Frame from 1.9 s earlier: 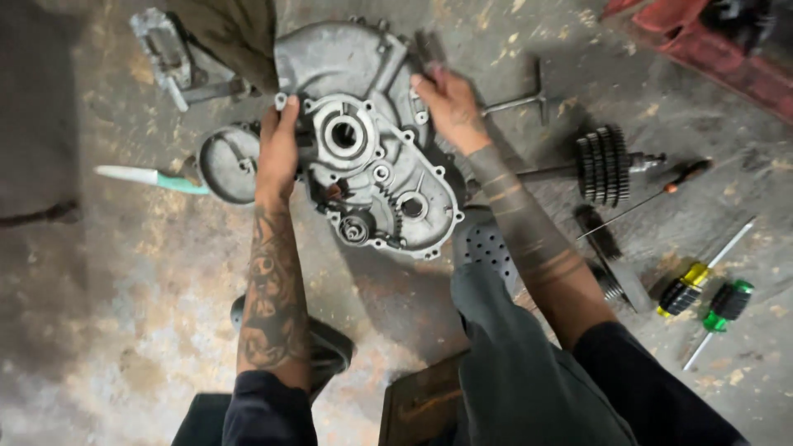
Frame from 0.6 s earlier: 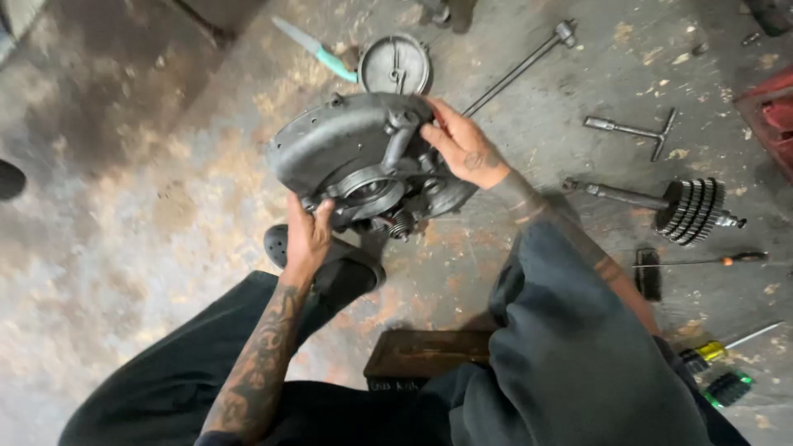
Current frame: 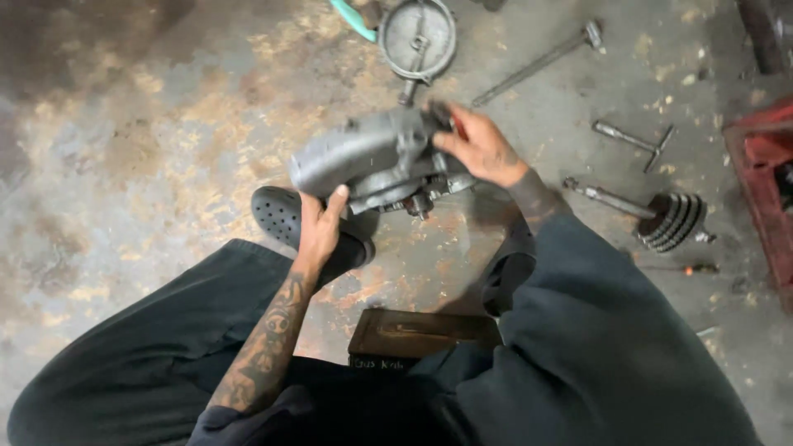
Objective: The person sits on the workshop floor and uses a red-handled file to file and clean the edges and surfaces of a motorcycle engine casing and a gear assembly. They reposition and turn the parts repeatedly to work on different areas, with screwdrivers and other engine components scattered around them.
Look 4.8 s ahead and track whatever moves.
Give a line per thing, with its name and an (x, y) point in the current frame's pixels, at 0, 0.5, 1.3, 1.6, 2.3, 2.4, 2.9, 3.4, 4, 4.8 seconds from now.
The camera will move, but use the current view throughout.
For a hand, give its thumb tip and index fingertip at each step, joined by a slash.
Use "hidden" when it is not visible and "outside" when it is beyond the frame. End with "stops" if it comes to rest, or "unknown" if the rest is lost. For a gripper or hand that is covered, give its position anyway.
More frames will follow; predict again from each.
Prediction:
grey metal engine casing: (382, 161) (394, 196) (382, 174) (389, 154) (360, 174) (372, 183) (313, 233) (284, 171) (284, 159) (289, 159)
red-handled brush: (451, 123) (465, 151) (649, 8) (432, 127) (441, 105) (448, 89) (473, 70) (466, 81) (381, 182) (310, 177)
left hand: (344, 198)/(322, 171) (348, 221)/(329, 173) (352, 181)/(321, 168) (359, 172)/(330, 162) (332, 200)/(312, 184) (357, 214)/(340, 194) (300, 229)/(290, 211) (254, 168)/(266, 164) (232, 174)/(247, 175) (243, 188)/(258, 176)
right hand: (430, 136)/(428, 117) (441, 173)/(442, 129) (596, 61)/(630, 17) (444, 145)/(444, 130) (457, 122)/(457, 111) (465, 114)/(464, 103) (487, 102)/(483, 89) (479, 110)/(479, 99) (395, 195)/(393, 182) (319, 196)/(318, 188)

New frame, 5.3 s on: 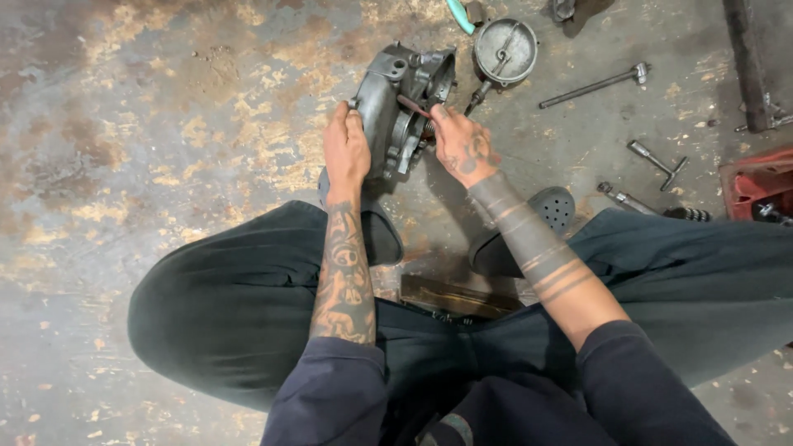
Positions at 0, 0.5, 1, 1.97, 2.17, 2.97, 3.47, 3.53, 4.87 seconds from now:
red-handled brush: (421, 111) (432, 120) (426, 116) (403, 167) (421, 159) (400, 162) (399, 175) (398, 169) (408, 181)
left hand: (351, 112)/(356, 106) (367, 103)/(357, 115) stops
right hand: (433, 123)/(431, 113) (438, 130)/(436, 123) (435, 131)/(430, 125) (446, 174)/(433, 170) (434, 159)/(440, 161) (419, 169)/(419, 169) (414, 178)/(411, 178) (410, 176)/(410, 172) (414, 184)/(413, 176)

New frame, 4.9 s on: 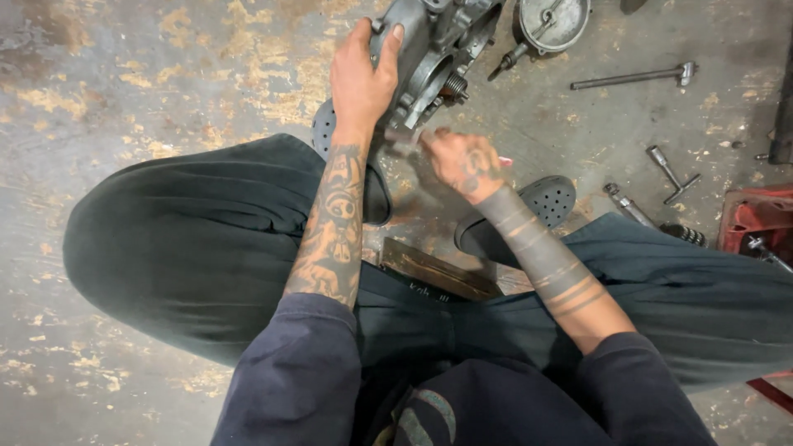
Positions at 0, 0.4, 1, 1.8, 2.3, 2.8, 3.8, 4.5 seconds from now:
red-handled brush: (424, 141) (416, 132) (420, 115) (438, 108) (455, 74) (456, 72) (452, 65) (457, 40)
left hand: (397, 36)/(373, 33) (394, 37)/(371, 37) (394, 36)/(373, 41) (390, 37)/(370, 35) (391, 41)/(368, 35) (391, 43)/(370, 48) stops
right hand: (429, 146)/(429, 137) (429, 133)/(433, 132) (433, 124)/(430, 120) (442, 109)/(443, 103) (464, 71)/(468, 70) (456, 73)/(464, 66) (444, 70)/(457, 64) (464, 44)/(474, 42)

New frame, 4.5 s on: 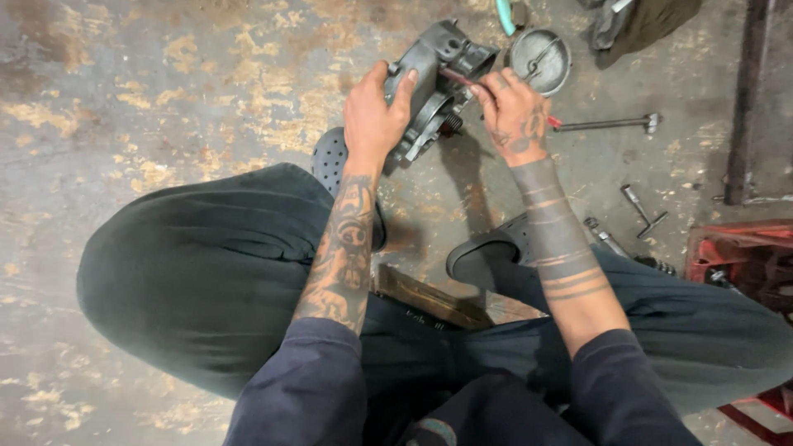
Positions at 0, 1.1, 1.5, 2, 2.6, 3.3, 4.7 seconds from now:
grey metal engine casing: (436, 90) (455, 92) (453, 93) (459, 96) (458, 77) (456, 88) (443, 96)
red-handled brush: (468, 83) (469, 91) (485, 64) (492, 66) (450, 52) (476, 60) (469, 71)
left hand: (411, 76)/(388, 86) (423, 77)/(403, 85) (420, 87)/(397, 79) (422, 93)/(403, 101) (451, 80)/(430, 40) (445, 87)/(416, 59) (442, 107)/(408, 46)
right hand: (475, 87)/(483, 86) (471, 102)/(465, 101) (487, 84)/(483, 82) (498, 68)/(493, 66) (469, 52)/(463, 50) (476, 62)/(472, 58) (465, 77)/(466, 71)

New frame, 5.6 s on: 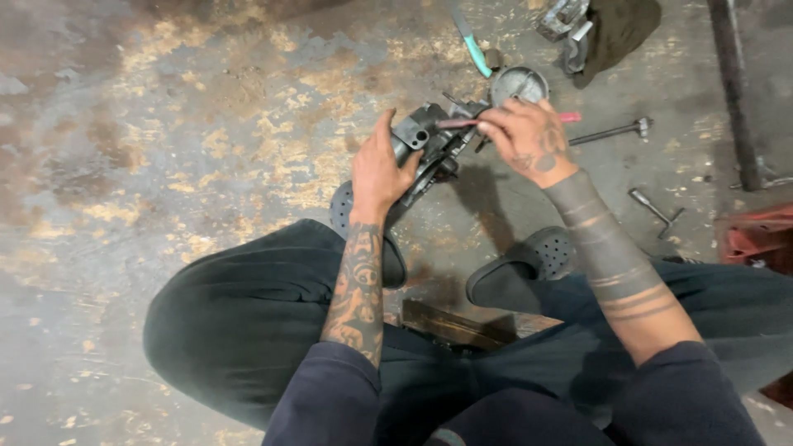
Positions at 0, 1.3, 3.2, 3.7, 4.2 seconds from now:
grey metal engine casing: (430, 149) (429, 149) (452, 146) (460, 170) (448, 184)
red-handled brush: (473, 123) (422, 106) (466, 119) (500, 186) (696, 216)
left hand: (421, 157)/(390, 111) (416, 151)/(387, 105) (436, 161)/(427, 125) (475, 202)/(477, 156) (445, 191)/(436, 148)
right hand: (480, 125)/(482, 118) (426, 75)/(428, 78) (477, 106)/(483, 96) (536, 167)/(550, 178) (756, 255)/(772, 252)

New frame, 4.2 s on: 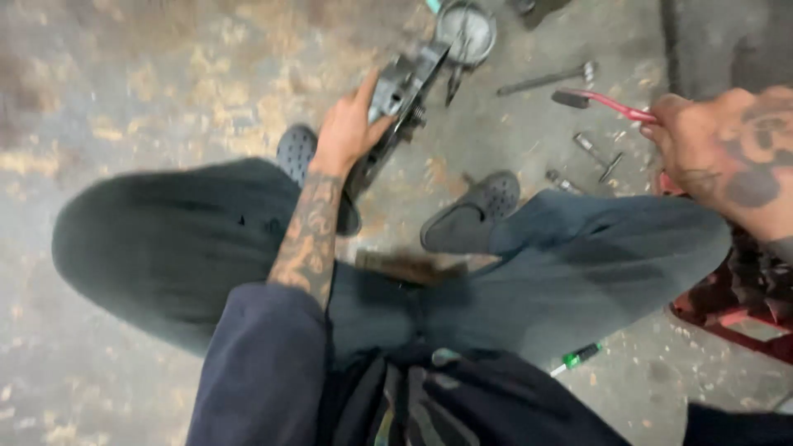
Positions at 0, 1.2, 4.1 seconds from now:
grey metal engine casing: (394, 109) (395, 96) (374, 87)
red-handled brush: (610, 105) (545, 87) (350, 48)
left hand: (391, 118)/(379, 70) (374, 103)/(359, 56) (318, 58)/(314, 64)
right hand: (656, 133)/(670, 132) (561, 106)/(558, 99) (333, 9)/(347, 3)

